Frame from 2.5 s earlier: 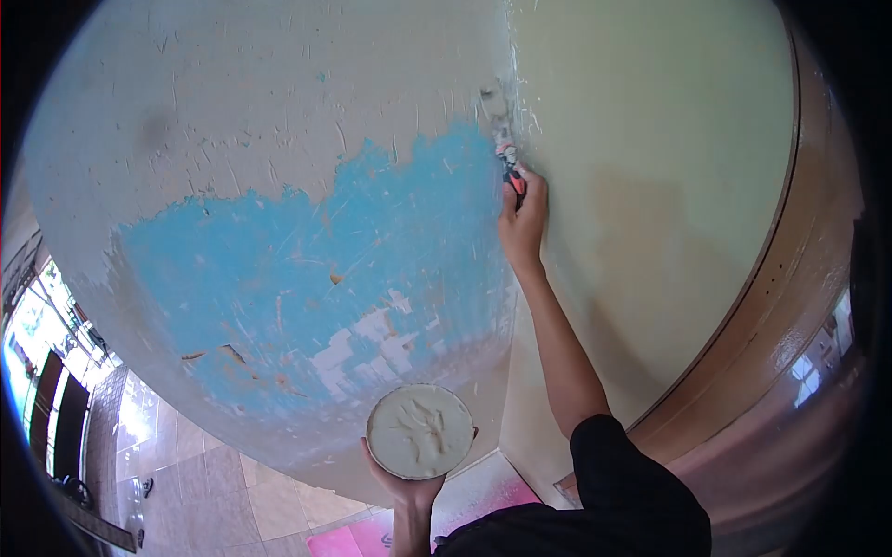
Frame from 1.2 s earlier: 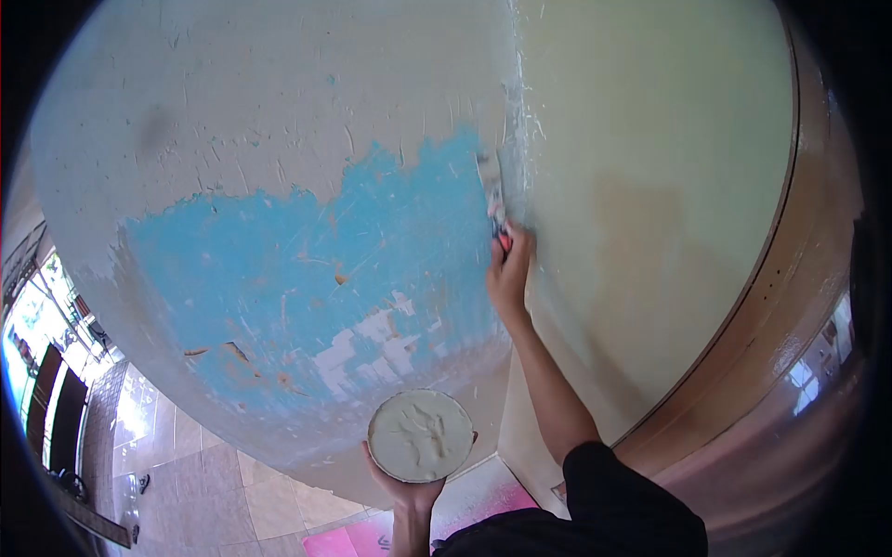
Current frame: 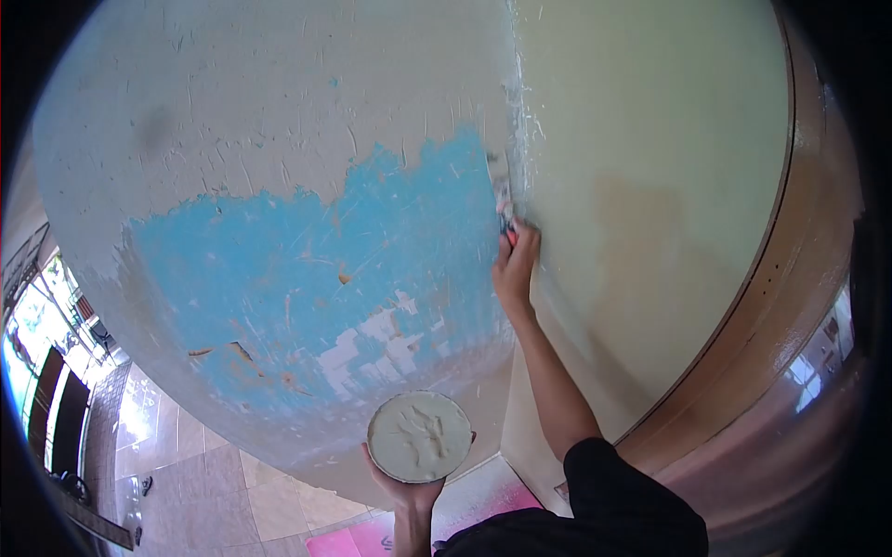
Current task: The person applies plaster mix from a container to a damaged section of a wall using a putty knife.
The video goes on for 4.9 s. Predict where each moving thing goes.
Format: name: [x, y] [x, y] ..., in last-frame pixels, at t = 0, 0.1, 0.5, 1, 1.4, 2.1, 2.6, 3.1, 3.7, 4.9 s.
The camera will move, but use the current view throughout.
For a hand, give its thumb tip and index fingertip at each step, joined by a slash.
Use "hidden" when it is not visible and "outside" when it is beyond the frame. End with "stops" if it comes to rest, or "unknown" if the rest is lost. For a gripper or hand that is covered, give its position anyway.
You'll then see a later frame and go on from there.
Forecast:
putty knife with red and black handle: [503, 202] [503, 241] [502, 149] [503, 296] [468, 342] [510, 419] [492, 432] [488, 427] [491, 372] [480, 196]
right hand: [504, 238]/[514, 219] [504, 269]/[513, 250] [504, 197]/[516, 179] [496, 326]/[508, 308] [501, 375]/[505, 349] [537, 420]/[526, 400] [519, 431]/[506, 414] [511, 428]/[503, 419] [509, 400]/[508, 399] [478, 231]/[491, 216]

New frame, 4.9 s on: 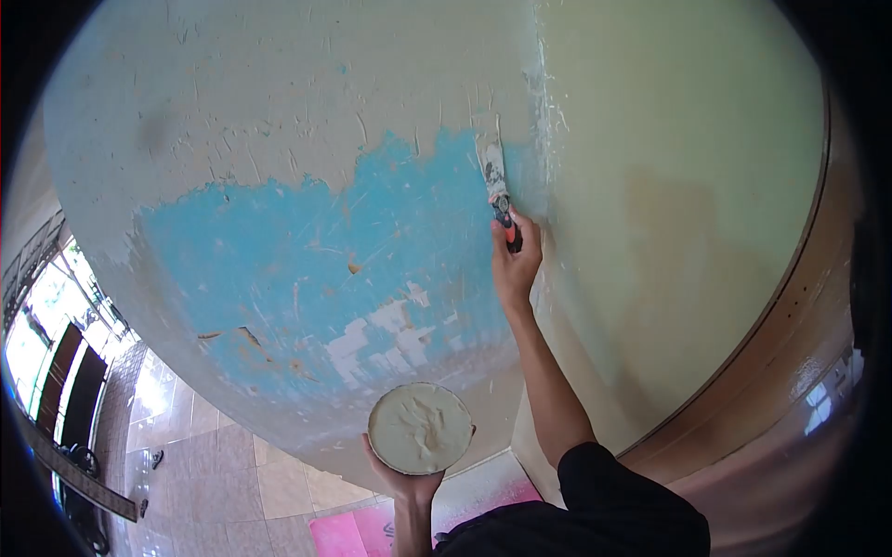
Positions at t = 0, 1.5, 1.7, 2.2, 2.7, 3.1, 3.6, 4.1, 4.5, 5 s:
putty knife with red and black handle: [498, 189] [506, 176] [504, 226] [495, 222] [502, 196] [504, 169] [505, 185] [508, 215] [504, 220] [512, 195]
right hand: [494, 225]/[508, 211] [501, 209]/[515, 196] [501, 251]/[515, 238] [493, 248]/[508, 233] [497, 226]/[511, 212] [499, 206]/[515, 191] [497, 219]/[513, 203] [501, 243]/[515, 229] [500, 243]/[513, 229] [507, 223]/[521, 209]

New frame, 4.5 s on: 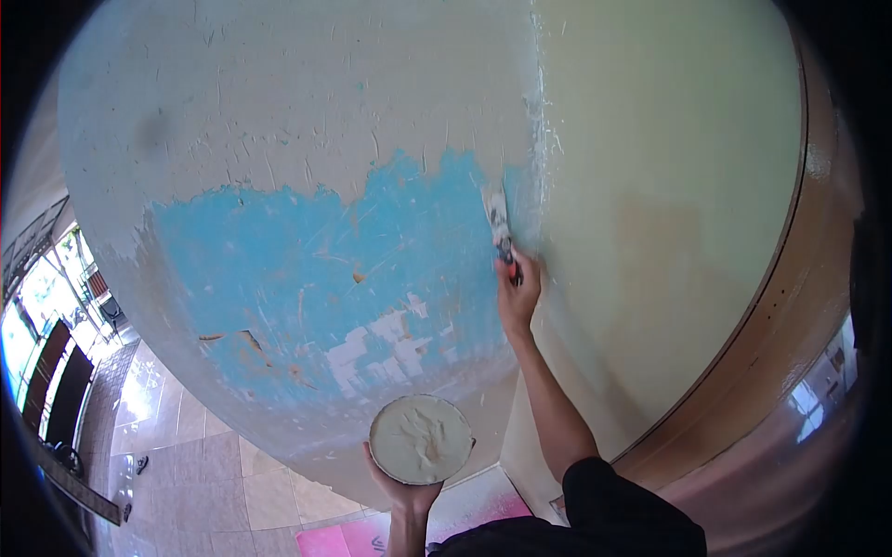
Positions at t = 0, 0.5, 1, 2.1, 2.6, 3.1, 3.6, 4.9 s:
putty knife with red and black handle: [502, 235] [510, 212] [528, 331] [492, 457] [489, 458] [488, 430] [472, 431] [454, 241]
right hand: [498, 257]/[510, 244] [505, 238]/[519, 225] [539, 357]/[534, 342] [521, 459]/[521, 445] [521, 456]/[522, 451] [515, 446]/[516, 438] [502, 443]/[504, 439] [450, 285]/[460, 262]

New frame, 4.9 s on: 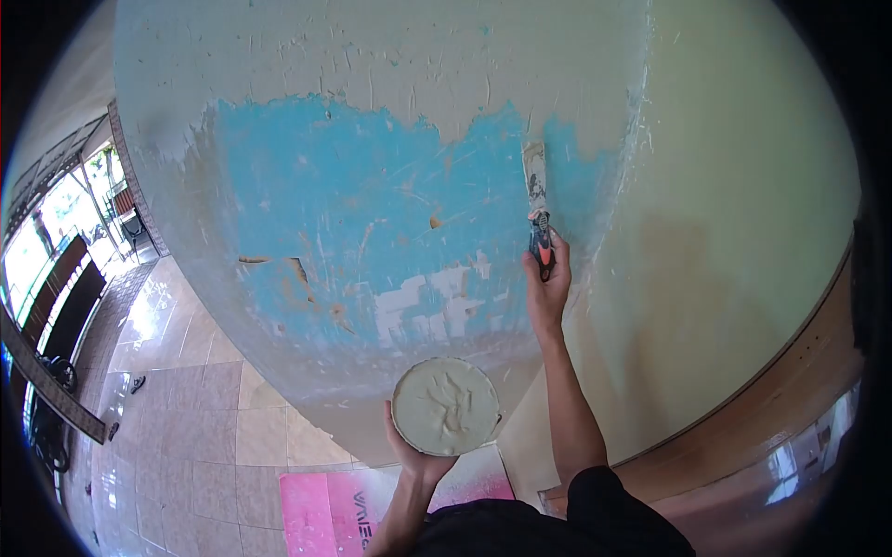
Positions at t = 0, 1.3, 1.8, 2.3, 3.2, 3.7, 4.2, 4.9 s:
putty knife with red and black handle: [538, 209] [553, 198] [579, 206] [546, 197] [567, 200] [555, 187] [555, 194] [559, 214]
right hand: [526, 251]/[539, 231] [542, 237]/[564, 212] [561, 241]/[570, 218] [540, 231]/[538, 221] [557, 236]/[581, 215] [543, 223]/[566, 199] [544, 229]/[567, 204] [550, 250]/[571, 225]

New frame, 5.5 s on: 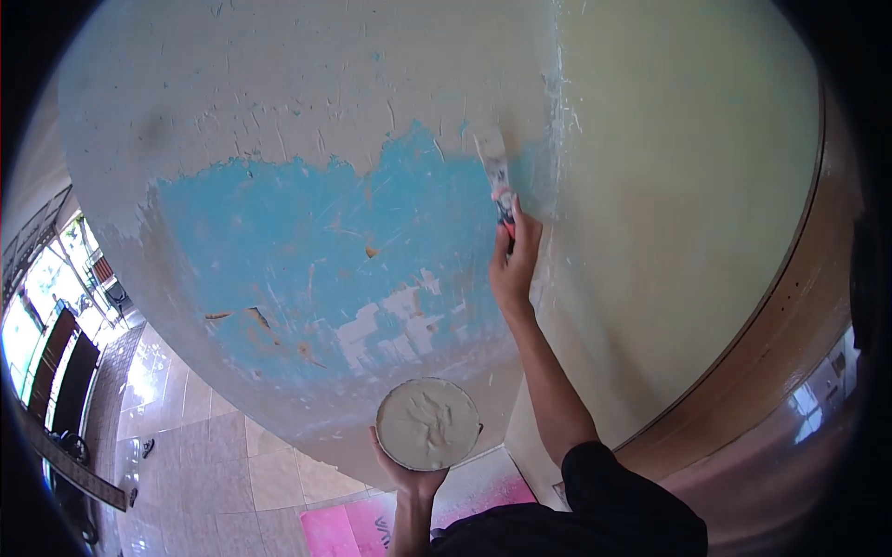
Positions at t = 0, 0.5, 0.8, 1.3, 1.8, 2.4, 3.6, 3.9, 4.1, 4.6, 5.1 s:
putty knife with red and black handle: [500, 188] [489, 194] [480, 217] [482, 202] [481, 205] [479, 209] [467, 245] [490, 162] [491, 231] [507, 206] [535, 162]
right hand: [500, 226]/[515, 198] [487, 234]/[504, 205] [480, 256]/[495, 227] [480, 240]/[493, 211] [477, 244]/[492, 213] [478, 249]/[493, 220] [468, 280]/[481, 251] [485, 209]/[502, 179] [491, 264]/[504, 239] [505, 238]/[515, 212] [533, 203]/[550, 175]

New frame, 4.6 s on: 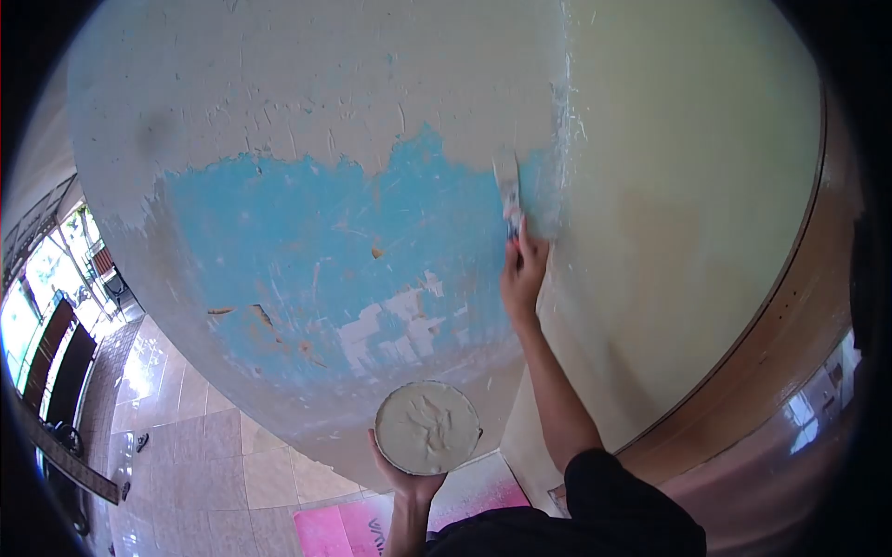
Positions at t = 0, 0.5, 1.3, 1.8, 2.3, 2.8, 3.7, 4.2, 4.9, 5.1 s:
putty knife with red and black handle: [511, 212] [540, 169] [516, 341] [485, 456] [451, 480] [452, 479] [468, 430] [481, 293] [443, 201] [439, 198]
round container of plaster mix: [425, 430] [427, 431] [419, 431] [407, 458] [392, 471] [386, 472] [403, 438] [390, 437] hidden hidden
right hand: [508, 243]/[520, 217] [537, 209]/[555, 182] [531, 384]/[530, 359] [518, 456]/[519, 441] [475, 483]/[477, 469] [484, 487]/[482, 474] [491, 443]/[485, 428] [484, 320]/[473, 310] [436, 237]/[454, 219] [435, 234]/[452, 219]

